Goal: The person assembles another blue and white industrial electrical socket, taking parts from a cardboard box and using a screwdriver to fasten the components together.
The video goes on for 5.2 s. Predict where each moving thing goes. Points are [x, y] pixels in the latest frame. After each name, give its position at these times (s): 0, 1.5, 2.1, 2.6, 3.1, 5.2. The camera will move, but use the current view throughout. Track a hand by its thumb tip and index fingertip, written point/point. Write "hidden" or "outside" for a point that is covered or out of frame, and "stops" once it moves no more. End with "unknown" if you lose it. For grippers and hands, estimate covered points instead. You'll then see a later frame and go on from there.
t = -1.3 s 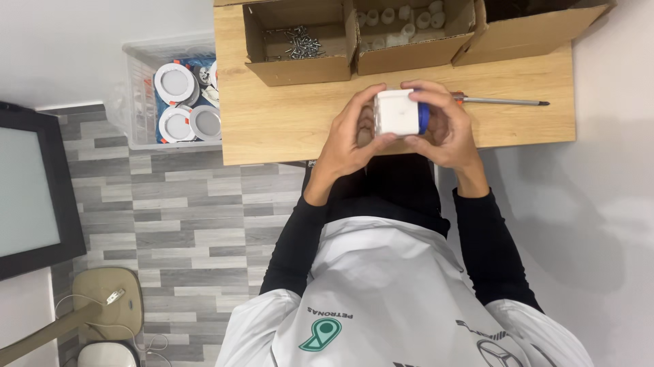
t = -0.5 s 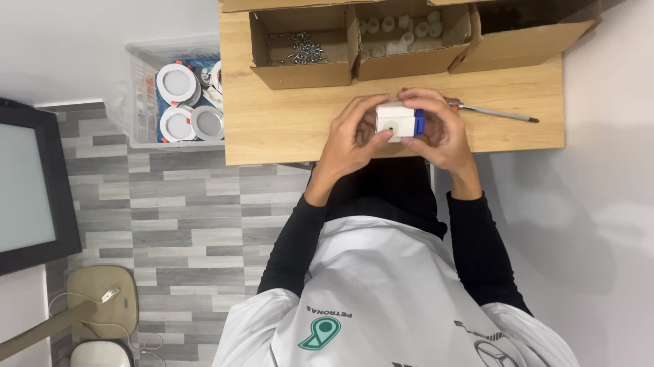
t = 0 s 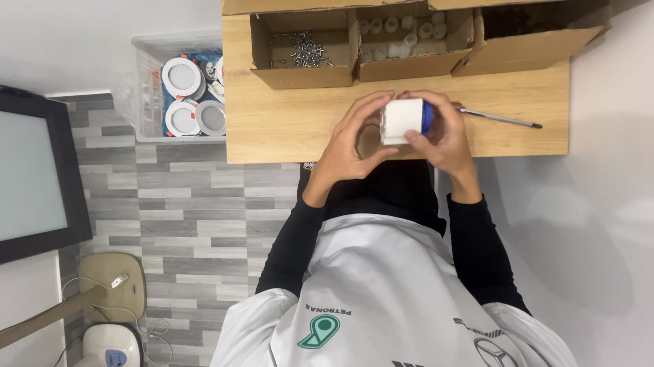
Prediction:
assembled white socket with blue cap: [406, 120] [388, 108] [366, 136] [158, 94] [230, 99] hidden
left hand: [401, 151]/[391, 95] [385, 126]/[372, 89] [369, 154]/[366, 116] [181, 98]/[137, 77] [245, 97]/[226, 93] unknown
right hand: [402, 132]/[411, 91] [394, 142]/[412, 78] [377, 148]/[385, 109] [377, 144]/[372, 126] [374, 137]/[369, 124] [498, 43]/[502, 29]

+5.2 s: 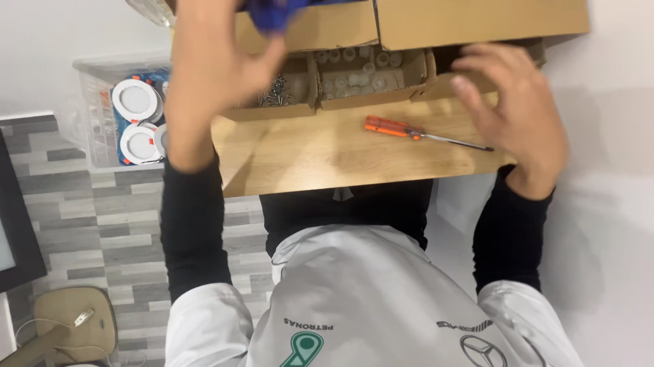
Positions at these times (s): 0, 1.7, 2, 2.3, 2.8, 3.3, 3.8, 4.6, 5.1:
black rubber gasket: hidden hidden [476, 76] [405, 126] [353, 165] [354, 170] [357, 162] [351, 154] [352, 152]
right hand: [451, 84]/[454, 69] [519, 61]/[519, 84] [492, 96]/[495, 89] [421, 132]/[440, 116] [367, 163]/[374, 158] [366, 166]/[365, 166] [372, 159]/[377, 145] [363, 160]/[362, 159] [363, 157]/[362, 157]

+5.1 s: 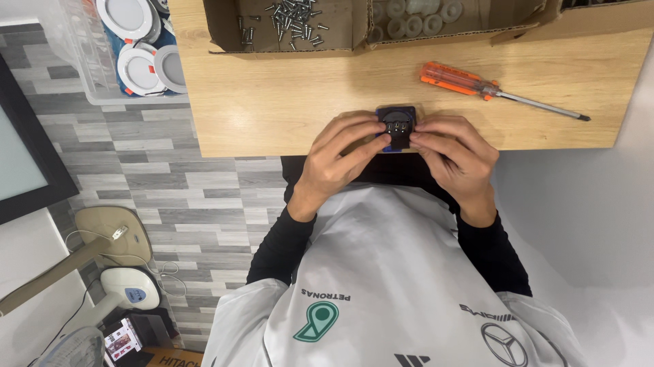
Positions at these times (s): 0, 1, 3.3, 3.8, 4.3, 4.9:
blue socket cover with black core: [396, 127] [397, 129] [391, 135] [381, 132] [366, 135] [348, 135]
black rubber gasket: [399, 128] [397, 128] [390, 132] [382, 128] [367, 132] [353, 133]
left hand: [389, 138]/[394, 138] [387, 137]/[390, 136] [400, 155]/[383, 114] [394, 153]/[365, 111] [382, 155]/[346, 114] [364, 166]/[324, 111]
right hand: [411, 134]/[410, 135] [405, 132]/[407, 131] outside unknown

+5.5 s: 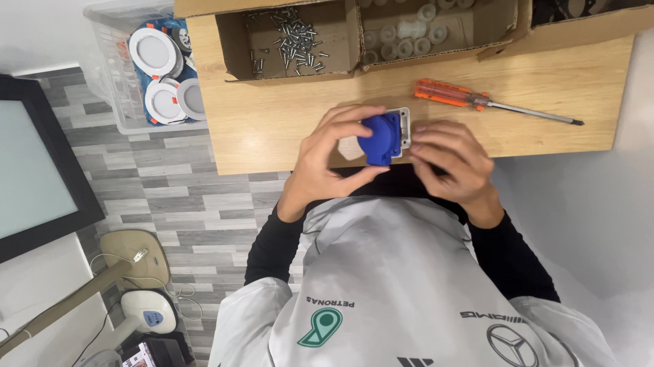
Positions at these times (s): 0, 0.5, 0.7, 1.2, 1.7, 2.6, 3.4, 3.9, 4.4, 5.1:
blue socket cover with black core: [381, 139] [391, 132] [391, 132] [390, 134] [390, 131] [392, 131] [391, 133] [388, 130] [388, 131] [382, 144]
small white cable grommet: hidden hidden hidden hidden hidden hidden [464, 83] [450, 134] [416, 143] [410, 143]
left hand: [391, 166]/[374, 131] [406, 158]/[403, 118] [406, 159]/[406, 115] [405, 158]/[401, 117] [406, 155]/[399, 122] [405, 160]/[397, 133] [393, 160]/[392, 128] [401, 149]/[383, 121] [391, 150]/[385, 126] [397, 166]/[373, 143]
right hand: [405, 150]/[408, 149] [421, 134]/[422, 133] [411, 143]/[419, 120] [391, 150]/[407, 102] [391, 150]/[403, 99] [380, 27]/[445, 67] [439, 101]/[459, 75] [445, 141]/[451, 130] [415, 146]/[417, 140] [408, 149]/[415, 140]

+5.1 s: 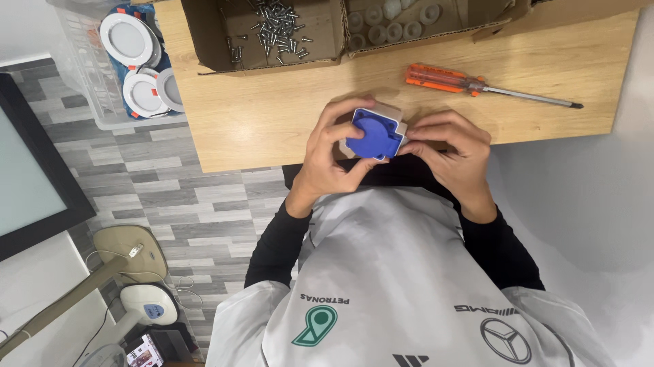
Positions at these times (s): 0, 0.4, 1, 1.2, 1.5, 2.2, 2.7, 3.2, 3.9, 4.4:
blue socket cover with black core: [373, 136] [375, 147] [381, 130] [385, 128] [383, 129] [374, 132] stops
orange-handled screwdriver: [487, 89] [487, 89] [487, 91] [488, 90] [510, 113] [526, 159] [381, 32] [306, 12] [337, 18] [345, 4]
left hand: [389, 159]/[362, 136] [391, 159]/[362, 155] [395, 148]/[371, 134] [399, 150]/[372, 132] [403, 165]/[382, 142] [451, 310]/[441, 303] [440, 255]/[430, 250] [438, 192]/[442, 195] [438, 188]/[443, 192] [436, 186]/[440, 189]
right hand: [400, 139]/[408, 130] [416, 132]/[409, 128] [442, 95]/[464, 68] [450, 92]/[460, 70] [482, 118]/[520, 85] [563, 225]/[555, 174] [379, 65]/outside [306, 27]/outside [342, 24]/outside [340, 6]/outside

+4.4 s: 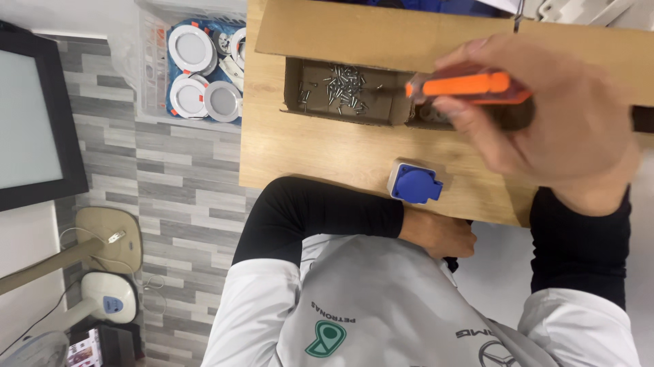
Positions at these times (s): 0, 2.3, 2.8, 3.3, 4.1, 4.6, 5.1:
blue socket cover with black core: [416, 186] [416, 186] [419, 184] [421, 182] [423, 177] [438, 174] [441, 172]
white square socket housing: [411, 180] [411, 180] hidden hidden [421, 182] [435, 178] [437, 176]
orange-handled screwdriver: [434, 89] hidden hidden [627, 186] [532, 163] [542, 142] [539, 157]
small metal screw: [380, 88] [528, 82] [503, 152] [491, 184] [469, 177] [489, 173] [495, 157]
left hand: [444, 243]/[447, 246] [543, 64]/[512, 75] [426, 197]/[462, 195] [413, 204]/[439, 168] [425, 207]/[455, 166] [447, 198]/[462, 164] [451, 195]/[475, 157]

